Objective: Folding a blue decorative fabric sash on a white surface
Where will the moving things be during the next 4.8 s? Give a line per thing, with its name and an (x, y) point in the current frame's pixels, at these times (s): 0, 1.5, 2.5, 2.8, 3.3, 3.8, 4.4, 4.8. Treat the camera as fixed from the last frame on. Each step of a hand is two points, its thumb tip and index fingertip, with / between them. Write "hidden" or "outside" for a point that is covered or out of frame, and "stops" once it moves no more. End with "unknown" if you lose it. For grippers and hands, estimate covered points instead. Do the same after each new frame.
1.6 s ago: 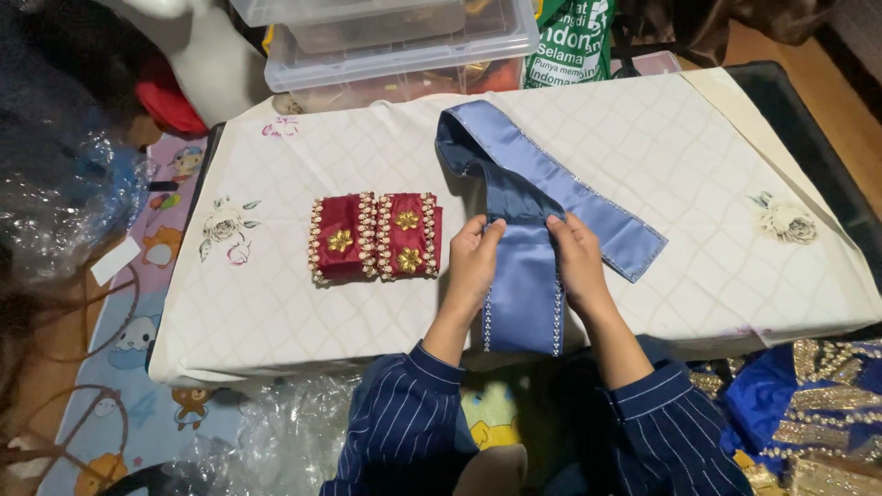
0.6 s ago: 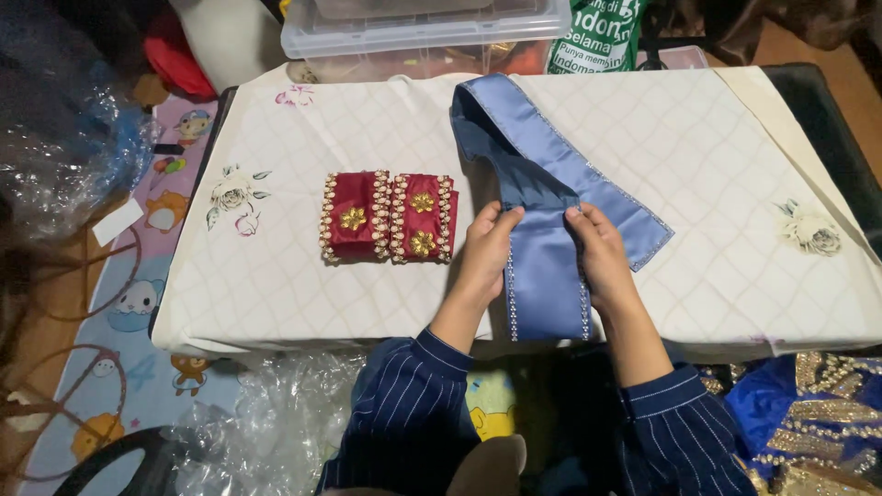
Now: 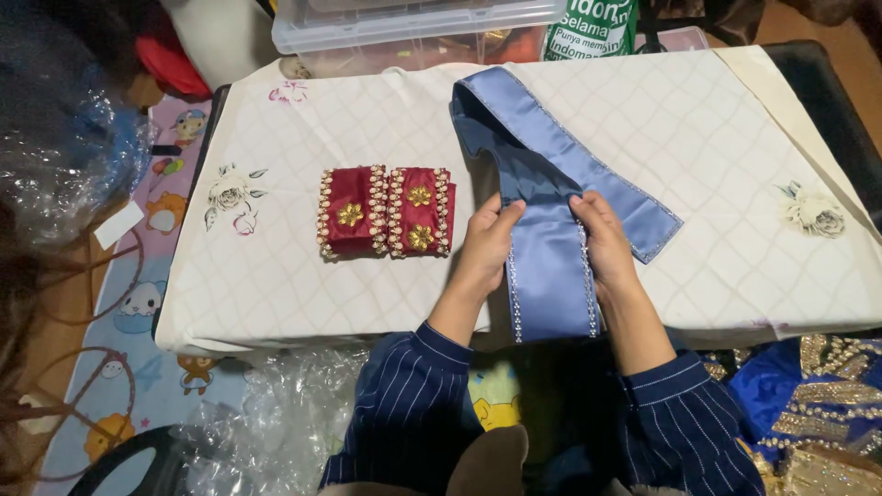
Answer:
blue satin sash with silver trim: (546, 209) (533, 248) (538, 196) (534, 202) (549, 213) (538, 208) stops
left hand: (521, 202)/(524, 194) (475, 191)/(493, 191) (535, 209)/(515, 189) (526, 210)/(510, 187) (540, 221)/(525, 183) (525, 202)/(520, 191) (515, 199)/(508, 191) (517, 197)/(508, 193)
right hand: (576, 200)/(577, 205) (554, 252)/(543, 237) (550, 230)/(564, 245) (546, 236)/(562, 249) (608, 191)/(552, 202) (558, 204)/(554, 195) (561, 197)/(545, 204) (558, 198)/(553, 217)

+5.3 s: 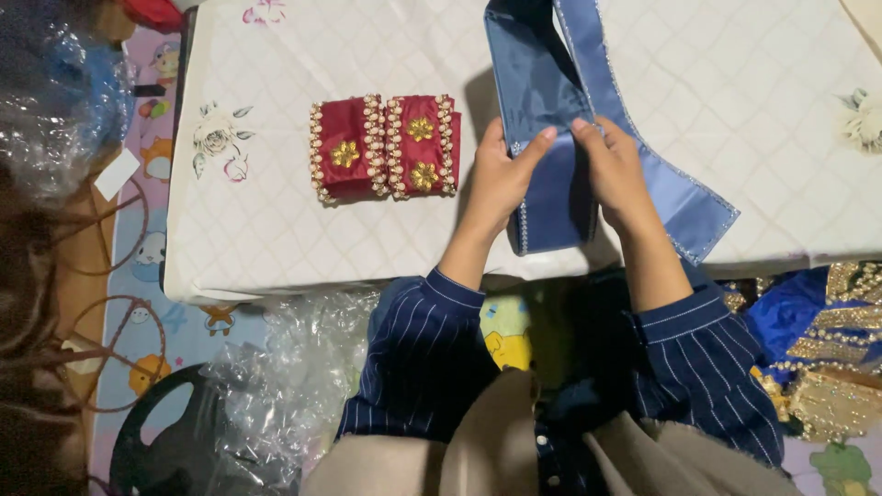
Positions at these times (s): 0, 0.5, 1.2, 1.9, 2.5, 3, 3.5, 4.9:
blue satin sash with silver trim: (558, 154) (562, 159) (559, 165) (559, 145) (558, 152) (558, 156) (562, 167) (578, 109)
left hand: (555, 133)/(535, 124) (545, 131)/(534, 114) (526, 124)/(524, 116) (534, 129)/(531, 120) (538, 131)/(530, 118) (524, 128)/(518, 116) (517, 139)/(515, 121) (493, 105)/(524, 116)
right hand: (576, 122)/(572, 142) (592, 132)/(589, 138) (586, 126)/(578, 132) (588, 121)/(584, 135) (586, 117)/(585, 130) (574, 156)/(578, 107) (568, 164)/(573, 142) (567, 165)/(581, 180)

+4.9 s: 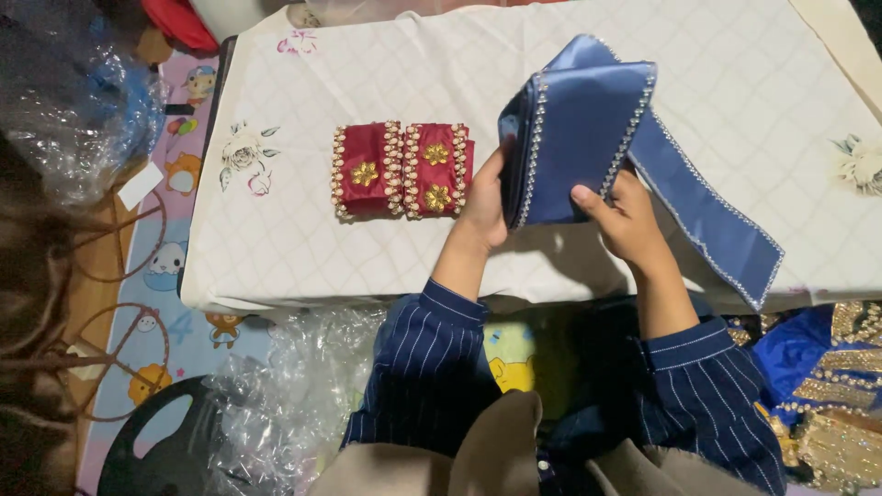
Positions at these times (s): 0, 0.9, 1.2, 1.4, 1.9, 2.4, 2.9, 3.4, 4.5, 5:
blue satin sash with silver trim: (586, 141) (527, 187) (534, 167) (553, 159) (552, 166) (548, 168) (562, 179) (567, 183) (562, 189) (559, 195)
left hand: (506, 134)/(535, 146) (512, 141)/(512, 149) (487, 128)/(492, 151) (495, 138)/(500, 159) (491, 107)/(503, 135) (531, 133)/(520, 130) (553, 144)/(541, 146) (554, 144)/(543, 162) (535, 133)/(538, 150) (530, 155)/(530, 140)
right hand: (575, 192)/(588, 207) (550, 226)/(564, 234) (560, 220)/(575, 230) (579, 207)/(596, 226) (581, 199)/(598, 216) (564, 213)/(586, 231) (578, 162)/(575, 161) (588, 156)/(588, 171) (575, 137)/(582, 156) (566, 140)/(571, 155)

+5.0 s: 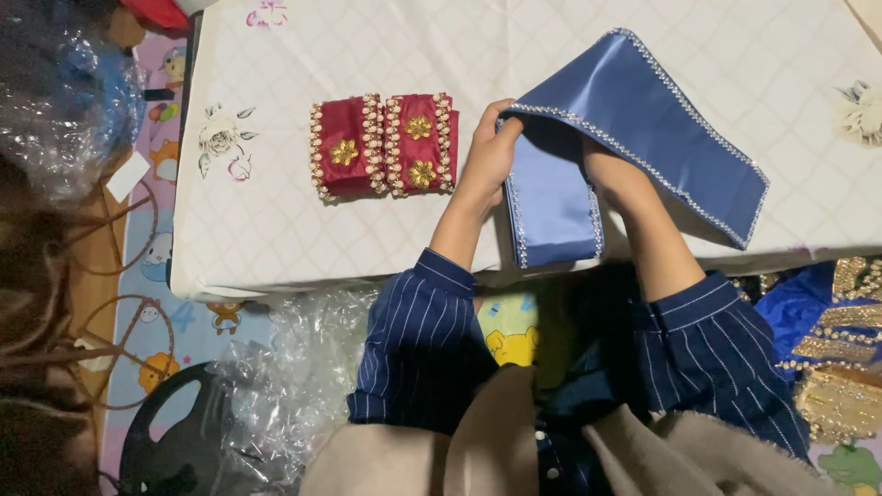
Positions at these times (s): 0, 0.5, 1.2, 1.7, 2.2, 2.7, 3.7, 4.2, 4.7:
blue satin sash with silver trim: (554, 163) (549, 200) (549, 210) (555, 164) (570, 186) (610, 116) (538, 98) (584, 133) (554, 142)
left hand: (521, 121)/(521, 103) (543, 149)/(552, 161) (548, 157)/(555, 169) (520, 115)/(538, 128) (514, 108)/(527, 118) (533, 114)/(543, 105) (530, 103)/(510, 85) (574, 136)/(558, 115) (499, 104)/(501, 101)
right hand: (559, 102)/(566, 118) (624, 56)/(601, 76) (601, 88)/(596, 80) (578, 173)/(568, 115) (565, 168)/(564, 161) (584, 168)/(595, 139) (592, 123)/(585, 121) (641, 91)/(623, 89) (586, 110)/(566, 109)

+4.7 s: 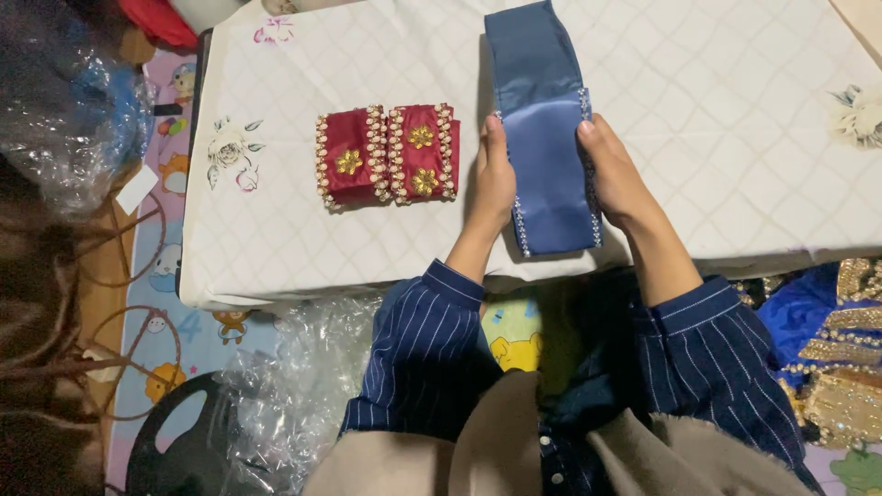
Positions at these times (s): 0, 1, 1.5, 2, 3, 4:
blue satin sash with silver trim: (549, 152) (569, 170) (570, 171) (573, 170) (578, 198) (569, 152)
left hand: (494, 116)/(497, 114) (536, 126)/(527, 93) (538, 119)/(535, 110) (553, 148)/(553, 134) (543, 128)/(555, 105) (553, 137)/(529, 87)
right hand: (579, 120)/(560, 121) (603, 116)/(600, 127) (602, 118)/(599, 114) (616, 129)/(617, 85) (628, 131)/(619, 142) (616, 131)/(597, 95)

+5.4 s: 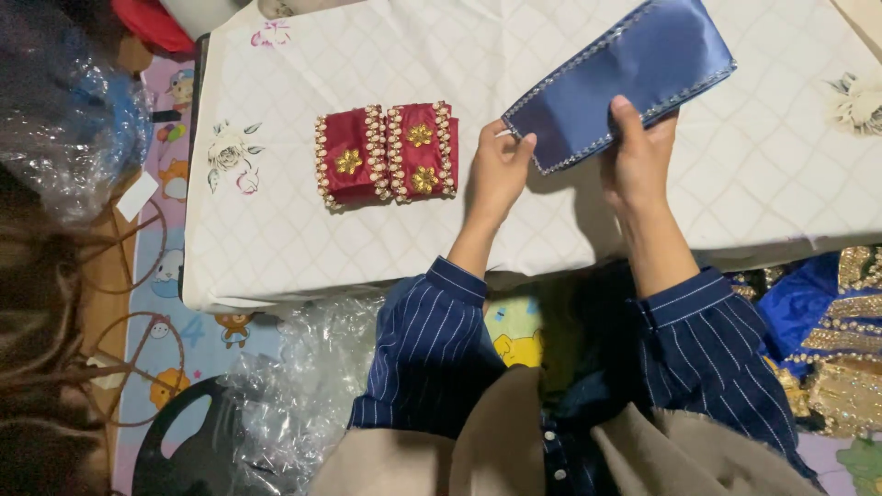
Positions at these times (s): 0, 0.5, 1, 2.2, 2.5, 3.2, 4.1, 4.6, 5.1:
blue satin sash with silver trim: (620, 85) (547, 172) (550, 176) (538, 165) (545, 142) (541, 146) (501, 124) (489, 125) (489, 118)
left hand: (528, 141)/(505, 123) (496, 117)/(507, 114) (516, 131)/(519, 88) (506, 117)/(495, 92) (526, 120)/(488, 102) (531, 120)/(511, 120) (492, 152)/(464, 140) (512, 207)/(505, 136) (506, 194)/(504, 144)
right hand: (620, 108)/(647, 76) (559, 190)/(572, 170) (569, 134)/(574, 83) (567, 130)/(572, 95) (575, 119)/(563, 144) (558, 121)/(553, 140) (504, 140)/(520, 130) (514, 147)/(526, 129) (509, 160)/(531, 130)

